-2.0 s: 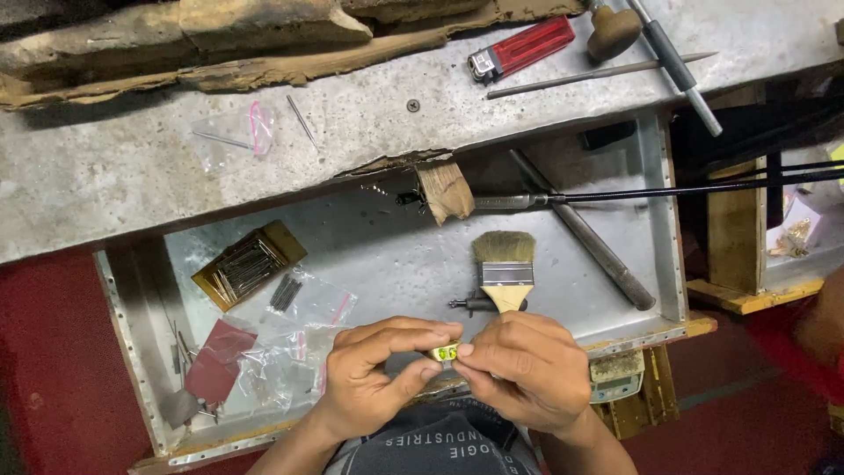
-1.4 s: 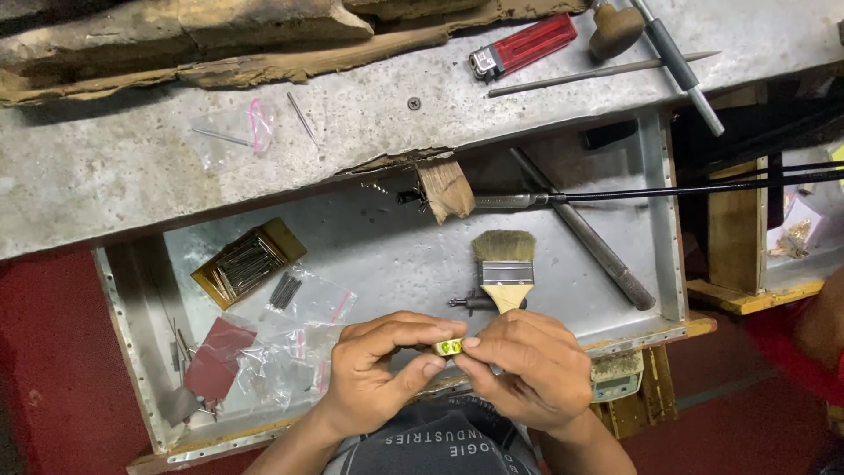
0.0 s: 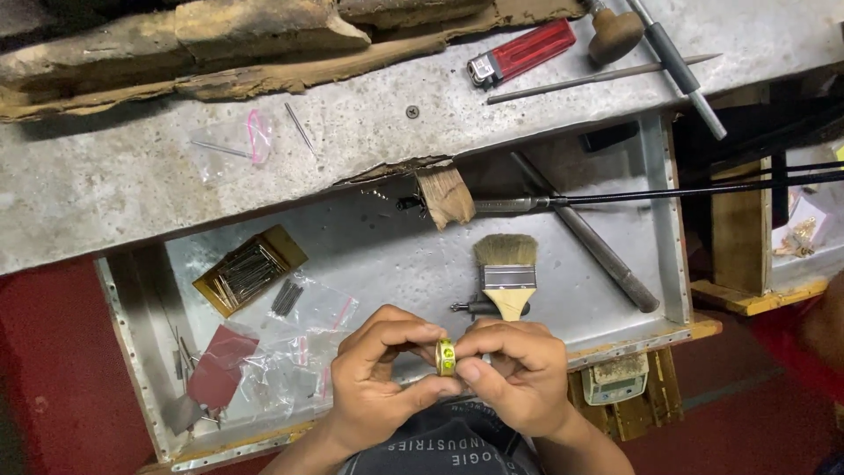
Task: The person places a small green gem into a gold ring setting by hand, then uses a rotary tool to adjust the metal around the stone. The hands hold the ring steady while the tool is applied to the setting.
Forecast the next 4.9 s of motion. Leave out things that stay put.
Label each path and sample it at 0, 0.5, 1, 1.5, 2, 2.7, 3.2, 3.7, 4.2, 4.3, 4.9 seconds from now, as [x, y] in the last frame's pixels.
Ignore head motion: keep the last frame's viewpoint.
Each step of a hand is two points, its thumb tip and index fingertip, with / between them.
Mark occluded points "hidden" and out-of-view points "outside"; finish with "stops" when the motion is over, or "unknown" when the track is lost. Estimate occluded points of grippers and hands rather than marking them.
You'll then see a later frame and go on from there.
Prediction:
gold ring with green decoration: [446, 358] [454, 356] [454, 361] [458, 384] [464, 387] [465, 384] [469, 376] [468, 368] [467, 366] [461, 364] [463, 378]
left hand: [456, 386]/[438, 330] [459, 371]/[446, 342] [473, 384]/[439, 342] [475, 410]/[452, 358] [479, 417]/[455, 361] [477, 406]/[456, 363] [476, 385]/[461, 361] [472, 376]/[459, 361] [468, 374]/[458, 358] [464, 379]/[449, 351] [468, 405]/[454, 362]
right hand: [461, 362]/[453, 353] [467, 363]/[454, 359] [471, 361]/[456, 365] [463, 385]/[457, 361] [471, 382]/[492, 380] [481, 376]/[488, 374] [476, 387]/[457, 379] [471, 379]/[464, 380] [472, 375]/[468, 380] [464, 376]/[458, 378] [472, 376]/[485, 374]

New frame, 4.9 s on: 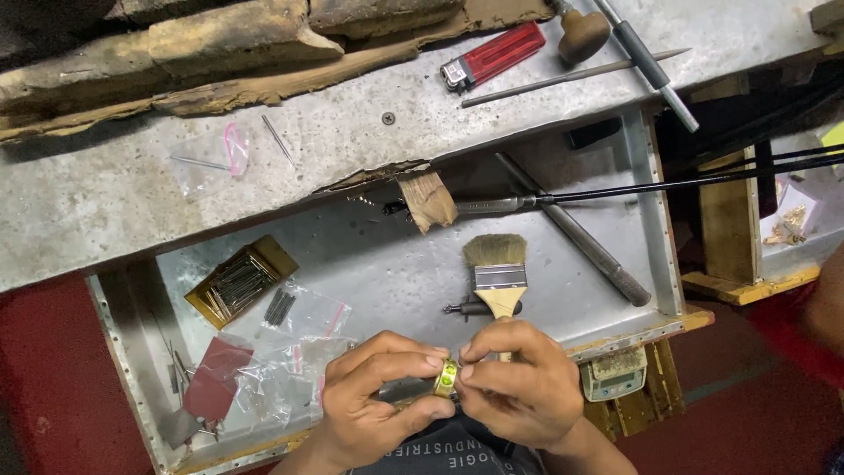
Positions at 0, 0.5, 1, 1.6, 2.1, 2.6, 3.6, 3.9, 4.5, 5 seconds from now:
gold ring with green decoration: [447, 379] [449, 378] [446, 381] [437, 376] [434, 377] [445, 370] [452, 381] [446, 367] [447, 357] [443, 356]
left hand: [452, 405]/[437, 363] [451, 405]/[438, 366] [436, 392]/[438, 365] [432, 381]/[440, 372] [426, 384]/[434, 372] [436, 375]/[448, 364] [435, 378]/[441, 368] [430, 363]/[433, 357] [452, 374]/[437, 355] [445, 372]/[431, 352]
right hand: [456, 376]/[469, 374] [456, 382]/[464, 376] [457, 388]/[461, 352] [448, 382]/[452, 361] [446, 380]/[445, 361] [449, 381]/[456, 354] [447, 407]/[460, 369] [454, 383]/[448, 365] [455, 367]/[449, 364] [455, 364]/[444, 359]

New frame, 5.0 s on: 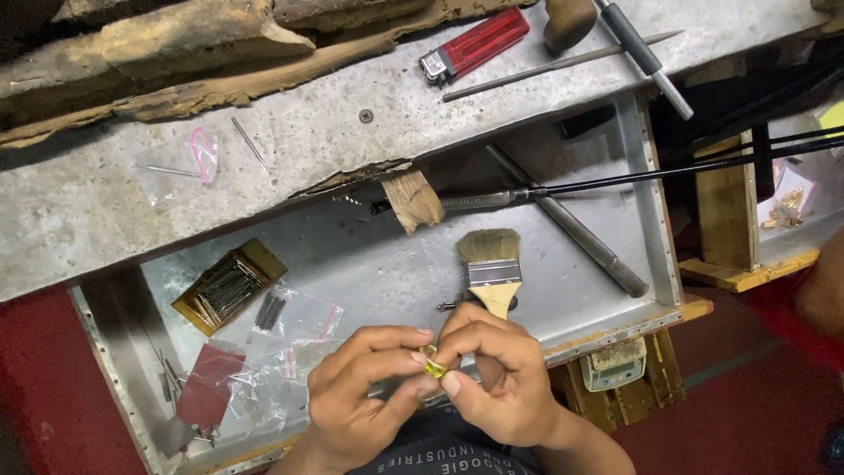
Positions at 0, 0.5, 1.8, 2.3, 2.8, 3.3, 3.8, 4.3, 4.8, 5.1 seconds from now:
gold ring with green decoration: [433, 363] [431, 367] [432, 359] [440, 370] [440, 373] [440, 373] [440, 374] [439, 379] stops
left hand: [435, 378]/[420, 358] [419, 370]/[427, 361] [436, 381]/[431, 361] [438, 388]/[436, 367] [432, 391]/[433, 348] [439, 380]/[425, 360] [442, 382]/[429, 365] [442, 385]/[426, 373] stops
right hand: [444, 372]/[434, 366] [443, 368]/[437, 345] [446, 369]/[445, 363] [453, 372]/[457, 360] [456, 384]/[444, 366] [457, 389]/[455, 365] [448, 389]/[450, 368] [448, 392]/[452, 380] [443, 384]/[455, 380] [447, 395]/[458, 388]

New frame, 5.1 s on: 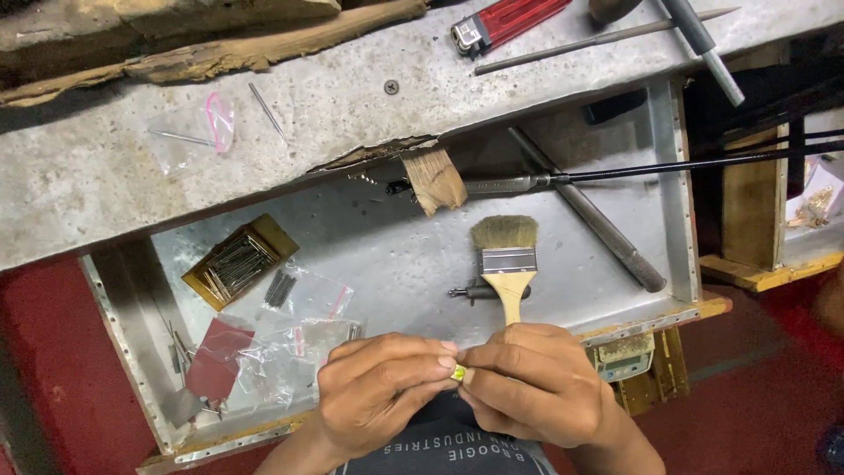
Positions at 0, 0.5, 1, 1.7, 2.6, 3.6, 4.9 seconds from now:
left hand: [453, 376]/[447, 363] [449, 366]/[453, 347] [448, 371]/[450, 353] [444, 369]/[446, 355] [451, 381]/[439, 357] [451, 368]/[446, 350] [460, 395]/[460, 350]
right hand: [462, 386]/[473, 380] [452, 405]/[469, 376] [450, 406]/[469, 379] [450, 403]/[464, 384] [475, 365]/[473, 350] [476, 376]/[478, 359] [464, 381]/[472, 367]

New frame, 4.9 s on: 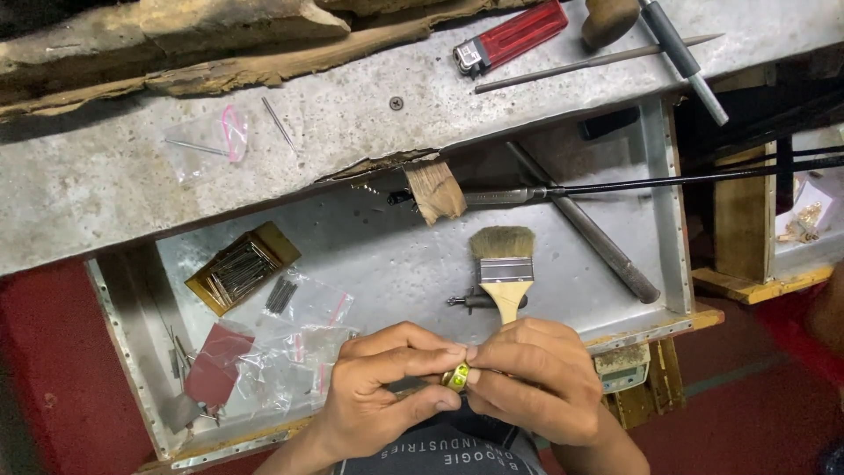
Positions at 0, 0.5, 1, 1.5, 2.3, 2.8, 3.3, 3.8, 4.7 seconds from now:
gold ring with green decoration: [456, 376] [455, 365] [454, 364] [455, 362] [454, 358] [454, 356] [448, 352] [429, 336] [416, 299]
left hand: [459, 397]/[460, 354] [449, 379]/[453, 355] [450, 379]/[455, 354] [453, 379]/[457, 351] [464, 385]/[456, 352] [466, 374]/[460, 352] [442, 375]/[442, 336] [452, 371]/[415, 336] [438, 330]/[411, 272]
right hand: [464, 383]/[471, 370] [461, 370]/[472, 359] [461, 374]/[472, 363] [463, 376]/[475, 366] [475, 368]/[473, 349] [468, 355]/[465, 339] [460, 348]/[460, 321] [443, 335]/[458, 323] [425, 315]/[438, 290]

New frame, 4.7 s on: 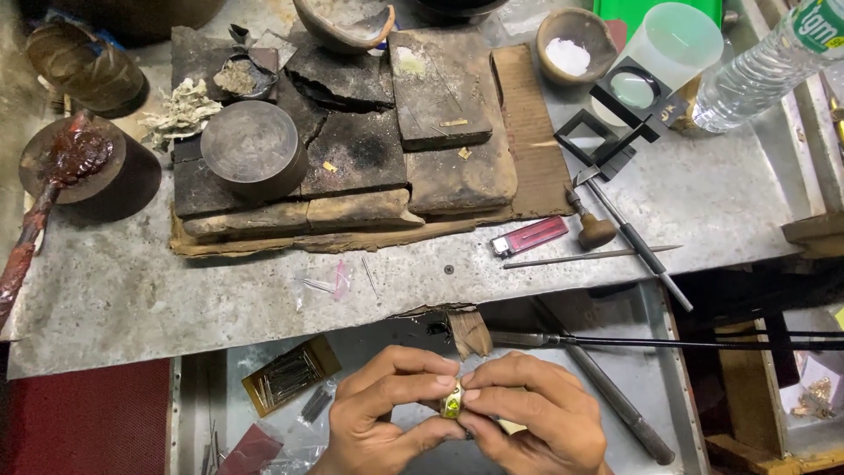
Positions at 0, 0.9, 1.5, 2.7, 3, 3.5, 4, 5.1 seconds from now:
left hand: [464, 428]/[449, 381] [463, 434]/[450, 373] [462, 439]/[451, 373] [469, 415]/[454, 378] [473, 416]/[460, 381] [458, 421]/[457, 397] [449, 416]/[461, 396] [476, 429]/[427, 387]
right hand: [457, 413]/[467, 396] [464, 405]/[462, 386] [467, 405]/[464, 388] [479, 394]/[473, 382] [478, 401]/[473, 382] [498, 423]/[493, 406] [501, 431]/[493, 423] [495, 435]/[486, 424]

